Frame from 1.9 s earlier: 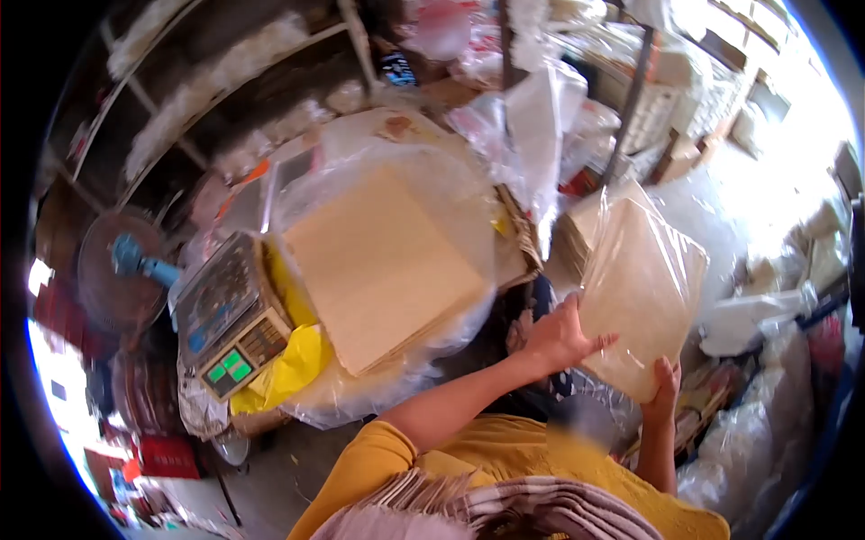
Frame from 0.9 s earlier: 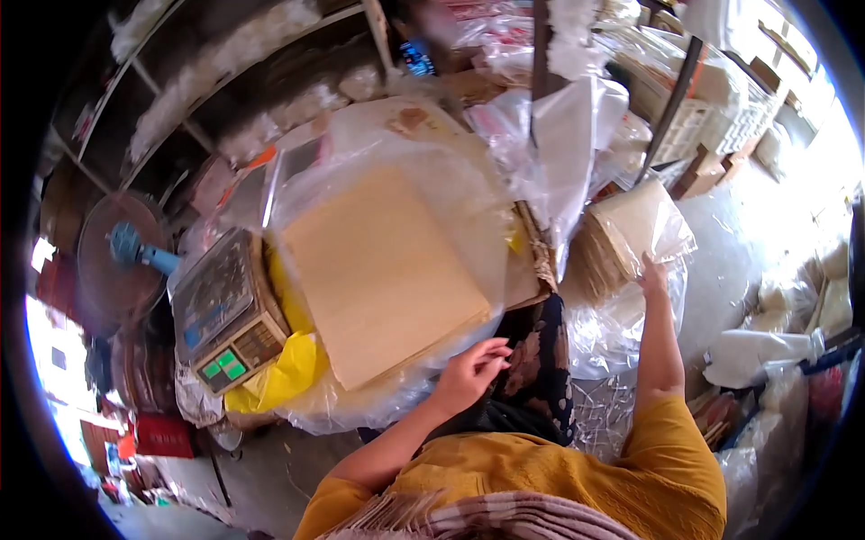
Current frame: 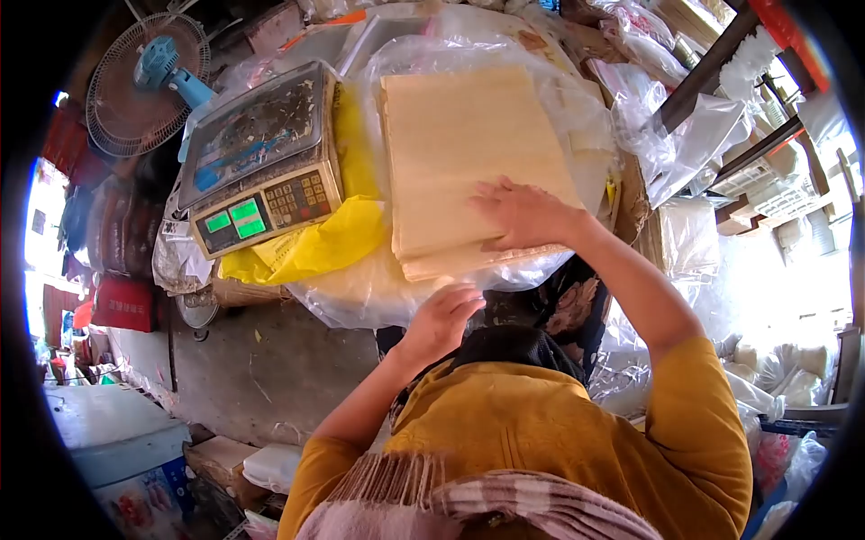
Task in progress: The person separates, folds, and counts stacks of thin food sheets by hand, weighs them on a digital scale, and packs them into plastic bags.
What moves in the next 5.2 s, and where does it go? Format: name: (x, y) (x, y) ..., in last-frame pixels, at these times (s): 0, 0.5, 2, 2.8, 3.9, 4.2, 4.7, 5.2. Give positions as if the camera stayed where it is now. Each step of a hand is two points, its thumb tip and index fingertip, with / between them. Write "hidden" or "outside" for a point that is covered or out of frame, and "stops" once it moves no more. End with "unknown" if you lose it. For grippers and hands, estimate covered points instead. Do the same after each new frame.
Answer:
stack of tan food sheets: (473, 165) (474, 140) (478, 169) (257, 151) (261, 145) (261, 145) (253, 147) (325, 156)
single tan food sheet: hidden hidden hidden hidden (478, 87) (483, 135) (499, 147) (499, 147)
left hand: (464, 312)/(480, 302) (447, 274)/(464, 257) (388, 173)/(398, 163) (267, 256)/(247, 246) (290, 253)/(275, 237) (289, 240)/(281, 223) (284, 213)/(286, 201) (319, 246)/(321, 220)
right hand: (491, 254)/(474, 197) (492, 221)/(476, 198) (604, 226)/(565, 199) (346, 127)/(304, 128) (499, 138)/(471, 106) (490, 209)/(471, 185) (400, 204)/(410, 177) (423, 155)/(421, 140)

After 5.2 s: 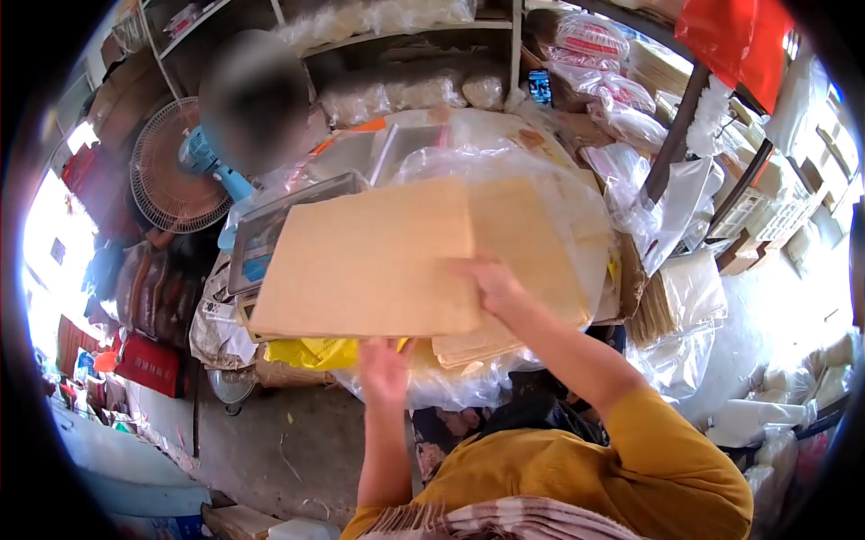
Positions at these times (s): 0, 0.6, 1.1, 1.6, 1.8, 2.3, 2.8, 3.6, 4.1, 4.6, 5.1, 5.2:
stack of tan food sheets: (372, 263) (502, 267) (517, 256) (518, 253) (519, 251) (513, 261) (529, 243) (528, 217) (531, 215) (538, 261) (532, 252) (528, 250)
left hand: (371, 336)/(371, 316) (445, 313)/(423, 293) (481, 300)/(451, 262) (475, 302)/(445, 265) (474, 299)/(453, 270) (439, 314)/(411, 290) (403, 273)/(415, 270) (484, 278)/(474, 252) (546, 313)/(540, 247) (475, 212)/(467, 202) (539, 295)/(517, 253) (540, 298)/(520, 257)
right hand: (451, 262)/(448, 249) (558, 273)/(569, 223) (483, 313)/(466, 271) (489, 308)/(469, 268) (489, 306)/(470, 270) (509, 249)/(503, 240) (511, 304)/(495, 272) (565, 250)/(565, 225) (547, 283)/(553, 229) (570, 243)/(560, 226) (542, 247)/(540, 239) (540, 247)/(538, 238)

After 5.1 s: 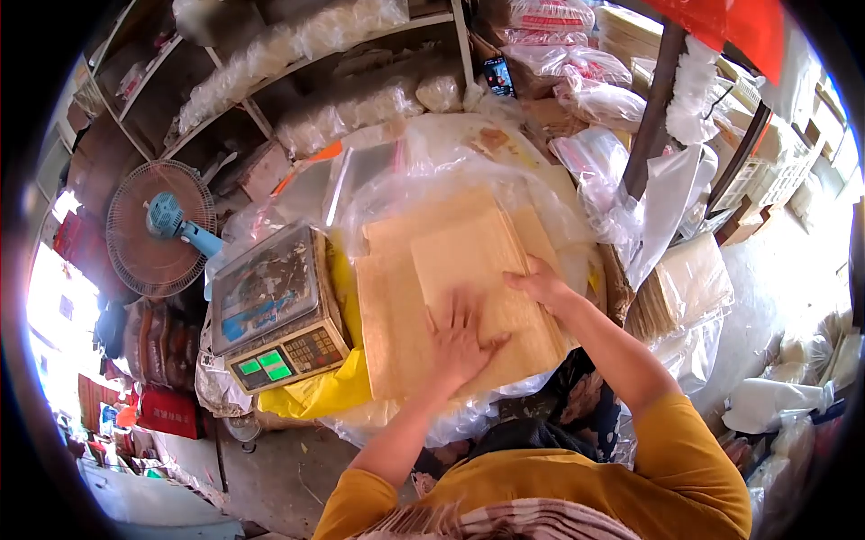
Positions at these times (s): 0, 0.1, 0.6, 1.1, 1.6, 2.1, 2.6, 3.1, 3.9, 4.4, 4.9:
stack of tan food sheets: (487, 290) (483, 288) (473, 292) (472, 278) (479, 284) (495, 328) (495, 328) (495, 328) (503, 324) (541, 336) (564, 372)
clear plastic bag: (368, 178) (368, 178) (368, 178) (369, 173) (337, 153) (474, 274) (448, 291) (469, 329) (462, 321) (308, 236) (420, 255)
left hand: (503, 333)/(474, 289) (505, 336)/(478, 292) (342, 188)/(342, 188) (364, 196)/(355, 198) (325, 132)/(327, 124) (431, 319)/(436, 311) (500, 406)/(502, 382) (414, 320)/(423, 309) (440, 321)/(438, 315) (331, 227)/(322, 218) (451, 261)/(441, 263)
right hand: (503, 276)/(502, 264) (502, 276)/(502, 262) (503, 274)/(501, 261) (502, 271)/(502, 259) (505, 271)/(513, 250) (557, 224)/(530, 248) (517, 284)/(512, 293) (495, 324)/(493, 325) (536, 327)/(531, 309) (579, 340)/(579, 309) (601, 389)/(609, 340)

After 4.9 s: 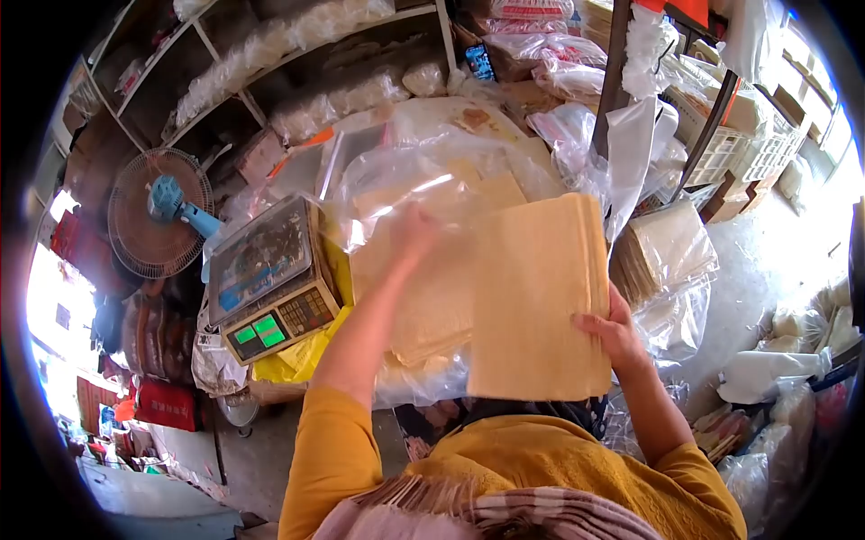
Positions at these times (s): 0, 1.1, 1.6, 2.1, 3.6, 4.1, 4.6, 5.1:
stack of tan food sheets: (538, 297) (498, 311) (506, 312) (482, 299) (489, 275) (463, 205) (466, 256) (469, 307)
clear plastic bag: (406, 216) (473, 244) (491, 261) (482, 297) (490, 285) (472, 220) (471, 264) (469, 310)
stack of tan food sheets: (432, 290) (432, 290) (432, 290) (432, 290) (408, 267) (332, 200) (365, 218) (423, 198)
left hand: (434, 218)/(425, 221) (477, 228)/(475, 227) (429, 276)/(424, 259) (453, 352)/(451, 327) (378, 267)/(379, 266) (275, 220)/(267, 210) (235, 269)/(226, 245) (339, 260)/(326, 242)
right hand: (578, 319)/(583, 275) (528, 312)/(521, 273) (547, 310)/(539, 285) (525, 296)/(526, 269) (536, 310)/(530, 296) (494, 294)/(486, 274) (514, 197)/(503, 170) (536, 183)/(535, 164)

